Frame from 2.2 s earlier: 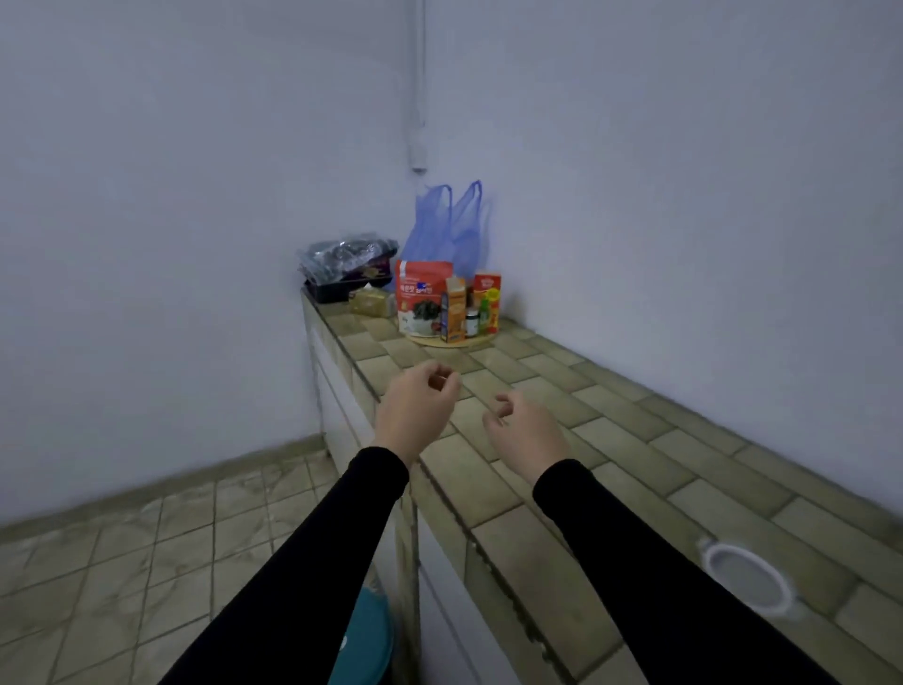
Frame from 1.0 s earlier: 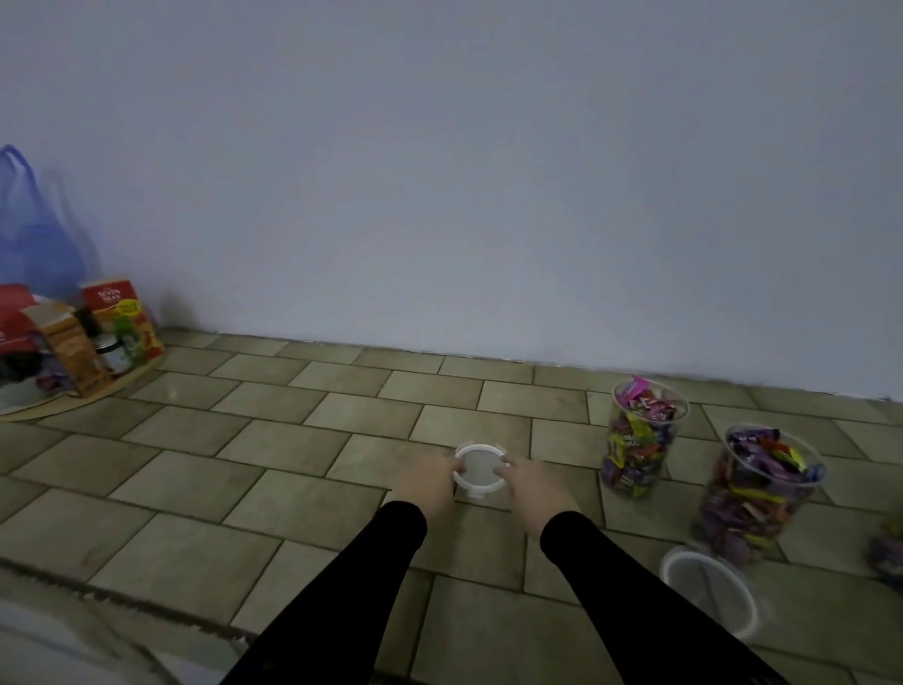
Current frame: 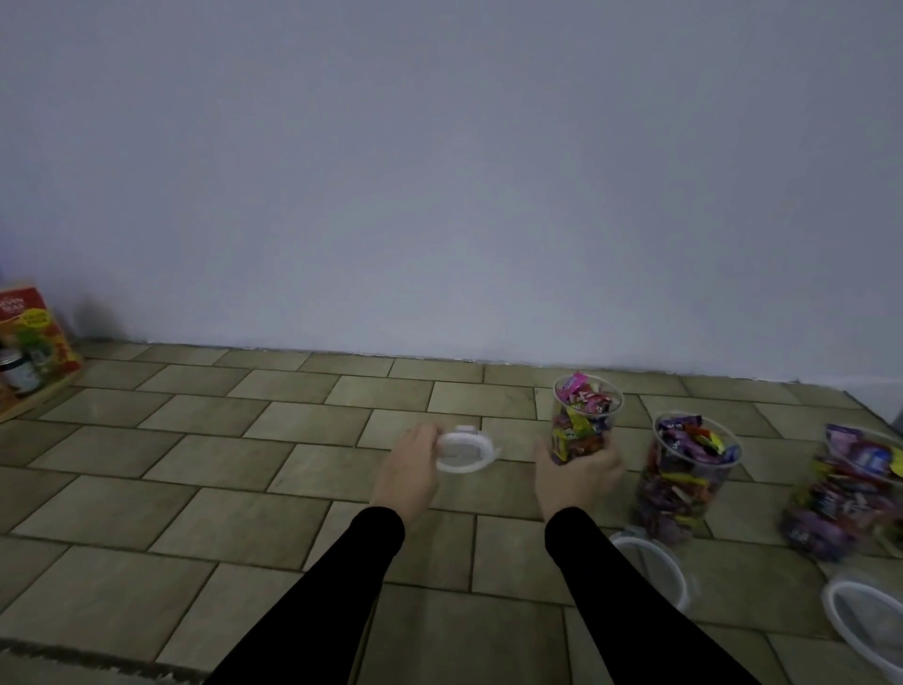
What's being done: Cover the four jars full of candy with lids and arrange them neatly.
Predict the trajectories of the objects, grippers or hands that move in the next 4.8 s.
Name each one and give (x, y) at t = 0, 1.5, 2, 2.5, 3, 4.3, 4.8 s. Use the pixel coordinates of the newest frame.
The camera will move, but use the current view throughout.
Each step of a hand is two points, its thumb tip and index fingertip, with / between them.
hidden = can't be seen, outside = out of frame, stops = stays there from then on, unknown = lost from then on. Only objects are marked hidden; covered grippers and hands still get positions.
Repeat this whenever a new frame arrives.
clear candy jar with pink wrappers on top: (580, 424) (563, 436) (565, 438) (556, 438) (557, 439) (551, 447) (552, 446)
round clear lid with white rim: (463, 451) (568, 391) (573, 393) (562, 392) (561, 393) (554, 399) (554, 401)
left hand: (431, 445)/(444, 434) (546, 351)/(543, 376) (578, 359)/(563, 350) (582, 382)/(557, 361) (581, 386)/(548, 365) (559, 427)/(533, 373) (606, 507)/(622, 505)
right hand: (538, 442)/(599, 439) (534, 440)/(565, 399) (535, 440)/(564, 398) (541, 442)/(587, 392) (537, 439)/(568, 386) (548, 445)/(567, 401) (670, 492)/(711, 516)

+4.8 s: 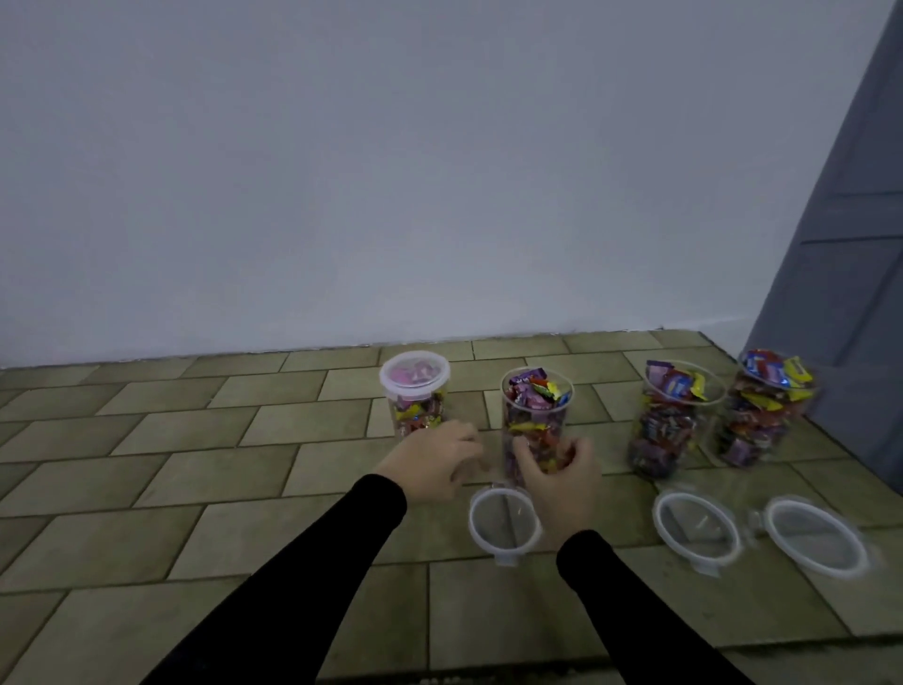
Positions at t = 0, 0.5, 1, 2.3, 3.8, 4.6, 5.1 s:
round clear lid with white rim: (505, 520) (505, 520) (487, 489) (553, 382) (547, 379) stops
left hand: (465, 467)/(479, 462) (467, 512)/(486, 518) (467, 467)/(471, 465) (554, 356)/(554, 373) (532, 364)/(502, 373) (541, 364)/(531, 355) (583, 363)/(585, 362)
right hand: (517, 443)/(549, 458) (504, 436)/(548, 395) (508, 445)/(546, 399) (515, 441)/(546, 393) (576, 373)/(571, 363) (566, 393)/(561, 368) (633, 419)/(638, 426)

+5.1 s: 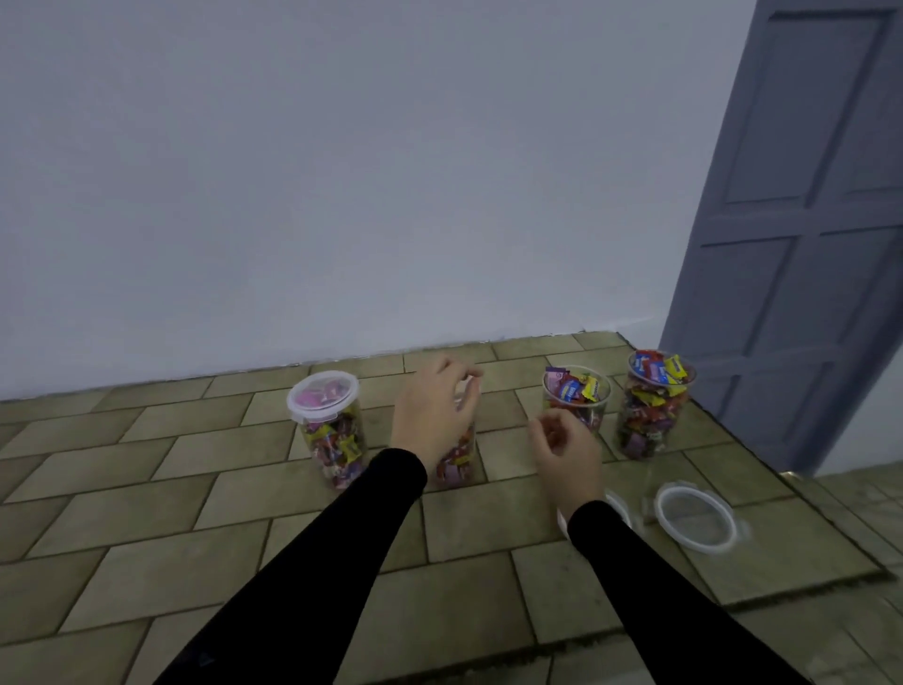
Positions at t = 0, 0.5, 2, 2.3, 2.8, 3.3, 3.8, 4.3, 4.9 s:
clear jar of mixed candy: (573, 410) (579, 420) (592, 434) (589, 433) (586, 433) (592, 434) (586, 434) (583, 436) (573, 433)
round clear lid with white rim: (597, 517) (597, 517) (597, 393) (587, 392) (579, 392) (586, 388) (578, 387) (576, 390) (566, 388)
left hand: (474, 376)/(478, 374) (553, 499)/(569, 490) (581, 354)/(561, 373) (565, 363)/(559, 375) (556, 361)/(556, 371) (559, 376)/(523, 381) (554, 388)/(533, 405) (568, 372)/(538, 361) (556, 376)/(542, 370)
right hand: (529, 424)/(532, 431) (544, 432)/(603, 395) (555, 455)/(559, 418) (552, 454)/(558, 415) (552, 453)/(557, 412) (613, 438)/(613, 372) (604, 379)/(590, 371) (595, 400)/(588, 371) (587, 403)/(586, 369)

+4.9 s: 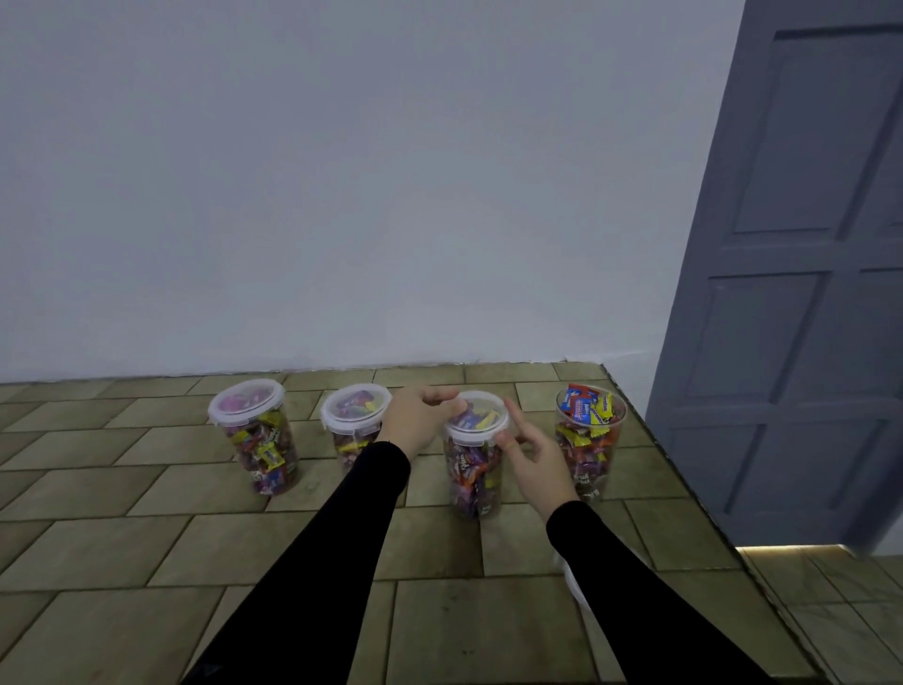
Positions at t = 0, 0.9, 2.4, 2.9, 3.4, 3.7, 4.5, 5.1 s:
clear candy jar with red and blue wrappers on top: (588, 441) (586, 444) (573, 473) (578, 477) stops
round clear lid with white rim: (587, 578) (587, 578) (603, 433) (605, 432) (599, 429) (603, 432) (598, 430) (591, 432)
left hand: (465, 402)/(458, 395) (568, 551)/(580, 546) (584, 391)/(565, 386) (593, 400)/(571, 413) (578, 393)/(562, 396) (592, 401)/(572, 423) (570, 411)/(551, 420) (578, 427)/(545, 409)
right hand: (495, 434)/(501, 398) (562, 452)/(625, 412) (538, 477)/(574, 448) (542, 485)/(580, 443) (547, 485)/(586, 447) (549, 487)/(591, 447) (559, 486)/(623, 430) (591, 491)/(617, 436)

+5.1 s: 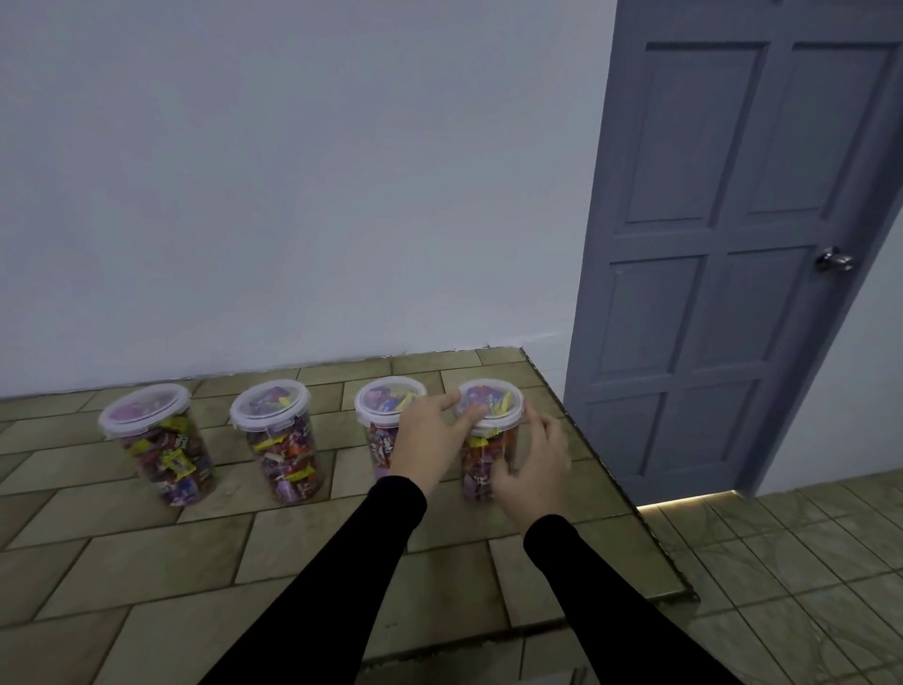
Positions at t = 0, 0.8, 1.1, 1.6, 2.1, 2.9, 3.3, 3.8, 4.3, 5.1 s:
clear candy jar with pink wrappers on top: (169, 456) (169, 456) (169, 456) (169, 456) (169, 456) (169, 456) (169, 456) (183, 453) (221, 426) (283, 360)
clear jar of mixed candy: (285, 452) (285, 452) (285, 452) (285, 452) (285, 452) (285, 452) (285, 452) (283, 453) (294, 427) (320, 360)
clear jar of mixed candy: (388, 443) (388, 443) (398, 442) (383, 424) (369, 363) (375, 336) stops
clear candy jar with red and blue wrappers on top: (487, 451) (483, 451) (478, 452) (448, 422) (423, 362) (412, 334) stops
round clear lid with white rim: (145, 408) (145, 408) (145, 408) (145, 408) (145, 408) (145, 408) (145, 408) (151, 400) (199, 384) (270, 318)
round clear lid with white rim: (271, 403) (271, 403) (271, 403) (271, 403) (271, 403) (271, 403) (271, 403) (269, 408) (286, 383) (314, 319)
round clear lid with white rim: (391, 398) (391, 398) (392, 399) (375, 380) (364, 325) (368, 304) stops
round clear lid with white rim: (488, 403) (485, 400) (481, 405) (447, 378) (421, 325) (409, 301) stops
left hand: (482, 401)/(455, 388) (486, 430)/(460, 394) (426, 453)/(408, 393) (378, 441)/(387, 385) (360, 349)/(374, 314) (375, 327)/(371, 295) (317, 315)/(324, 306) (195, 404)/(161, 376) (221, 411)/(213, 376) (281, 336)/(276, 308)
right hand: (497, 458)/(520, 407) (496, 395)/(507, 374) (459, 448)/(483, 396) (433, 416)/(448, 372) (413, 358)/(422, 319) (400, 327)/(417, 291) (331, 331)/(328, 327) (229, 439)/(248, 396) (261, 422)/(279, 383) (290, 338)/(302, 306)

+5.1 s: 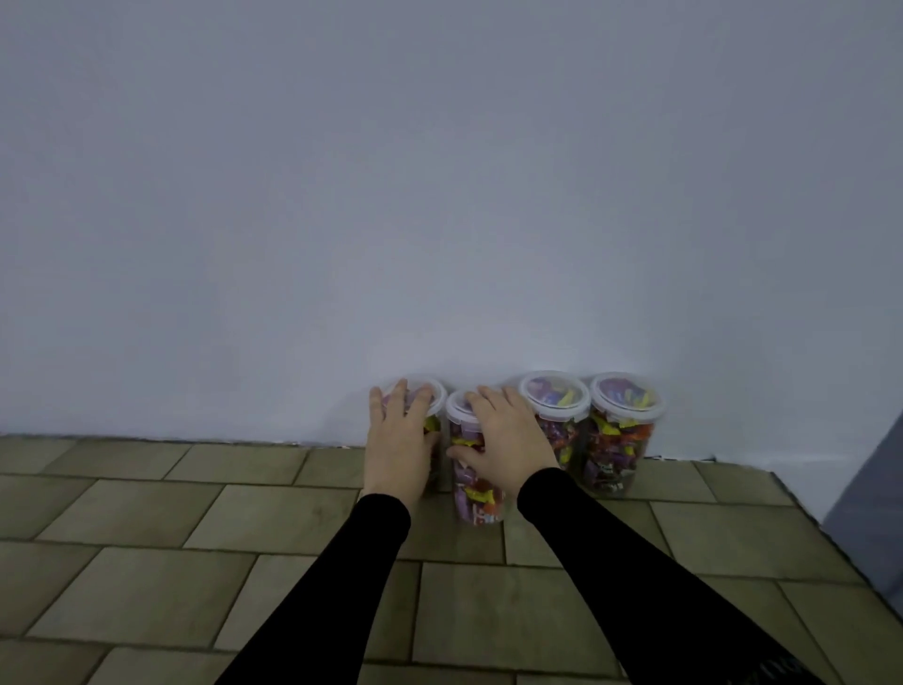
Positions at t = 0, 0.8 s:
left hand: (429, 426)/(425, 382) (417, 444)/(424, 386)
right hand: (447, 441)/(465, 387) (468, 495)/(456, 430)

